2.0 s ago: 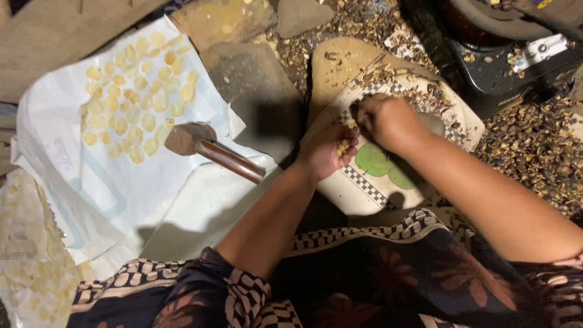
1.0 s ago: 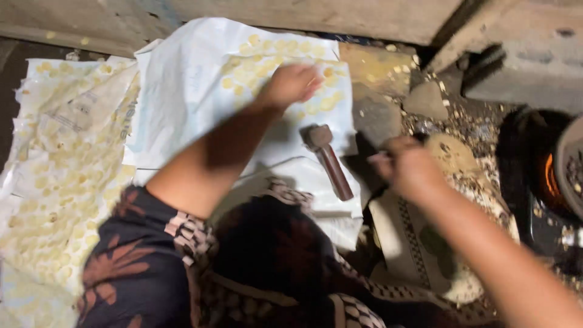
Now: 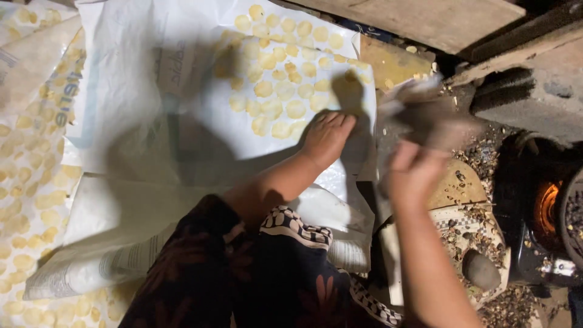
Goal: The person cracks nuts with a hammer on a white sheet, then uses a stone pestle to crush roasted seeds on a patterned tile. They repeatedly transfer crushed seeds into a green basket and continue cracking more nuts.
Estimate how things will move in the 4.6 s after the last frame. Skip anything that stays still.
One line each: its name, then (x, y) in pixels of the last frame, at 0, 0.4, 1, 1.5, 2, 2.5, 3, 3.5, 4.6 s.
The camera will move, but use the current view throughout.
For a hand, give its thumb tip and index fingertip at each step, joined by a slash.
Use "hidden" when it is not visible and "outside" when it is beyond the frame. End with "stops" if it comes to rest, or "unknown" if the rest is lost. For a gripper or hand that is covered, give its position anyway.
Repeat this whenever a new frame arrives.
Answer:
hammer with brown handle: (426, 137) (406, 130) (383, 139) (366, 137) (374, 134) (398, 147) (353, 141) (396, 157) (323, 159)
handful of pale peeled nuts: hidden hidden hidden (315, 127) (315, 143) (303, 145) (291, 147) hidden (286, 156)
left hand: (347, 130)/(349, 120) (331, 140)/(331, 133) (337, 143)/(336, 137) (316, 149)/(317, 134) (316, 146)/(315, 138) (310, 145)/(310, 143) (292, 146)/(290, 141) (296, 153)/(291, 148) (284, 156)/(286, 143)
right hand: (411, 143)/(413, 133) (386, 134)/(407, 138) (362, 147)/(382, 147) (359, 144)/(381, 137) (363, 142)/(383, 141) (389, 160)/(393, 146) (338, 152)/(362, 147) (379, 174)/(372, 171) (316, 171)/(333, 167)

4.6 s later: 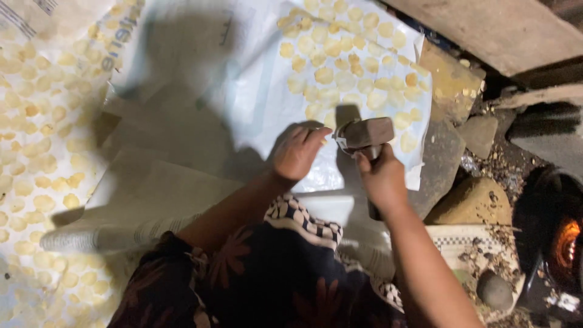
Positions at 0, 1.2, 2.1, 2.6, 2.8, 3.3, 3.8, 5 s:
hammer with brown handle: (368, 146) (356, 130) (391, 163) stops
round grey stone pestle: (494, 290) (494, 290) (494, 290) (494, 290) (492, 279) (506, 292) (451, 281) outside
apple-print mat with checkered border: (469, 271) (469, 271) (469, 271) (469, 271) (469, 271) (469, 271) (469, 271) outside
left hand: (323, 138)/(331, 124) (303, 118)/(308, 110) (305, 95)/(313, 85) (485, 238)/(484, 240) (468, 248)/(468, 249) (477, 251)/(471, 250) (444, 237)/(443, 229) outside
right hand: (358, 157)/(373, 156) (347, 146)/(366, 139) (512, 265)/(523, 266) (481, 293)/(481, 281) (476, 283)/(497, 272) (512, 294)/(512, 285) (446, 301)/(451, 282) outside

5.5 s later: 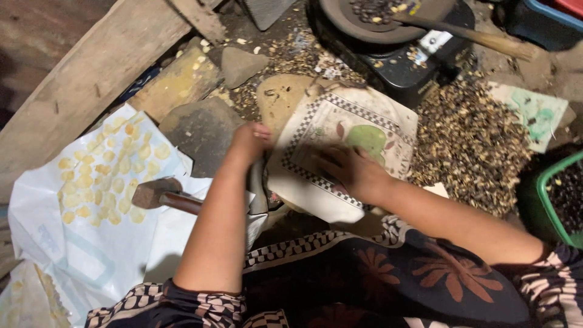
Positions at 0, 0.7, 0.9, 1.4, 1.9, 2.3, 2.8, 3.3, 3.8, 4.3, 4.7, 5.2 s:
hammer with brown handle: (167, 198) (167, 198) (167, 198) (163, 184) (151, 159) (160, 168) stops
apple-print mat with checkered border: (346, 150) (338, 151) (338, 151) (338, 151) (338, 151) (338, 151) (338, 151) (338, 151) (330, 153) (315, 151) stops
long-handled perforated skimmer: (428, 24) (428, 24) (428, 24) (428, 24) (428, 24) (428, 24) (412, 19) (416, 10) (416, 10) (420, 4) (425, 9) (421, 11)
batch of dark roasted seeds: (373, 10) (373, 10) (373, 10) (373, 10) (373, 10) (373, 10) (373, 10) (373, 10) (373, 10) outside outside outside
left hand: (270, 138)/(270, 134) (283, 208)/(272, 200) (143, 197)/(155, 191) (139, 179)/(141, 175) (102, 182)/(95, 168) (58, 193)/(38, 175) (277, 152)/(280, 143) (290, 130)/(275, 129) (275, 120)/(258, 106) (332, 185)/(336, 153) (299, 129)/(287, 114) (312, 147)/(295, 124)
right hand: (328, 183)/(316, 156) (292, 170)/(289, 153) (196, 209)/(199, 193) (161, 199)/(179, 186) (152, 174)/(163, 159) (294, 109)/(298, 94) (452, 58)/(449, 49) (336, 167)/(324, 142) (349, 167)/(338, 155) (465, 49)/(458, 38) (467, 51)/(459, 40) (471, 54)/(463, 43)

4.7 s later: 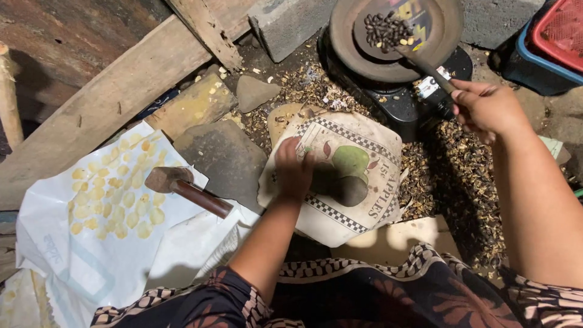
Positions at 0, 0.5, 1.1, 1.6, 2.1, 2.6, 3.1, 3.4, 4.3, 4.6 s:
long-handled perforated skimmer: (419, 62) (416, 64) (419, 53) (410, 66) (401, 77) (378, 145) (388, 144) (482, 174) (561, 280) (571, 289)
batch of dark roasted seeds: (387, 31) (387, 30) (396, 14) (386, 29) (373, 45) (321, 161) (317, 159) stops
left hand: (313, 154)/(303, 141) (323, 171)/(309, 150) (322, 172)/(308, 151) (322, 171)/(308, 150) (328, 172)/(306, 148) (332, 178)/(301, 147) (316, 170)/(301, 149) stops
right hand: (455, 95)/(448, 87) (458, 97)/(451, 89) (466, 96)/(458, 87) (460, 110)/(453, 99) (466, 121)/(459, 109) (446, 192)/(439, 175) (447, 198)/(441, 180) (485, 239)/(495, 220) outside/(571, 326) outside

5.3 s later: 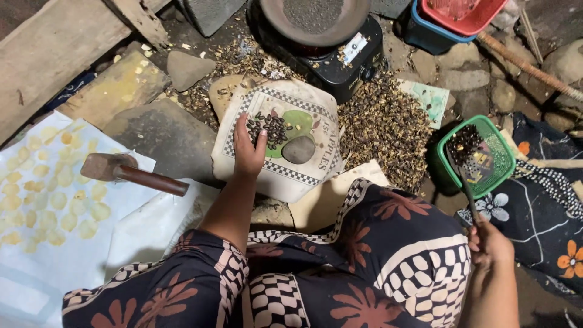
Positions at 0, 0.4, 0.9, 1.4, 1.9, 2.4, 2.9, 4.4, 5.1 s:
long-handled perforated skimmer: (464, 180) (468, 180) (472, 172) (455, 121) (368, 25) (375, 8) (361, 1) (340, 15) (340, 15)
scoop of dark unshelled seeds: (465, 144) (475, 144) (477, 137) (440, 72) outside outside (291, 6) stops
left hand: (263, 134)/(245, 117) (262, 134)/(247, 117) (261, 132)/(246, 117) (262, 129)/(246, 113) (267, 129)/(250, 112) (272, 124)/(251, 106) (276, 125)/(256, 106) (339, 160)/(336, 172) (326, 142)/(321, 129)
right hand: (481, 215)/(475, 227) (474, 225)/(470, 223) (480, 230)/(478, 218) (483, 176)/(474, 168) (403, 61)/(398, 55) (389, 30)/(388, 17) (390, 21)/(387, 11) (376, 156)/(363, 171) (332, 155)/(334, 138)

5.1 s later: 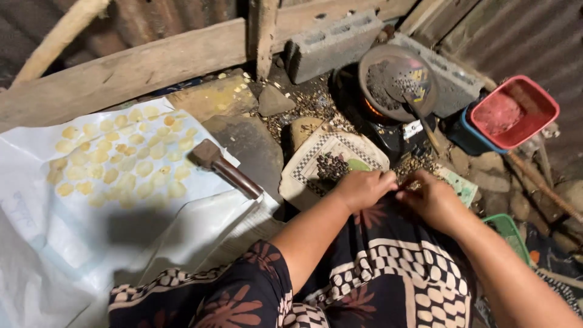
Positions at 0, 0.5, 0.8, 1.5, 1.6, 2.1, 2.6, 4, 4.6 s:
round grey stone pestle: (352, 186) (352, 186) (356, 177) (366, 155) (367, 154) (373, 148) (374, 150) (357, 144) (368, 144)
left hand: (394, 187)/(391, 177) (378, 212)/(370, 208) (360, 178)/(358, 178) (343, 159)/(339, 158) (345, 156)/(341, 158) (351, 158)/(348, 157) (352, 157)/(355, 147) (344, 160)/(342, 151) (350, 150)/(347, 148)
right hand: (400, 200)/(403, 187) (378, 203)/(378, 195) (355, 192)/(353, 181) (367, 163)/(370, 149) (366, 161)/(370, 148) (371, 157)/(376, 145) (372, 155)/(379, 143) (356, 152)/(358, 137) (370, 151)/(373, 138)

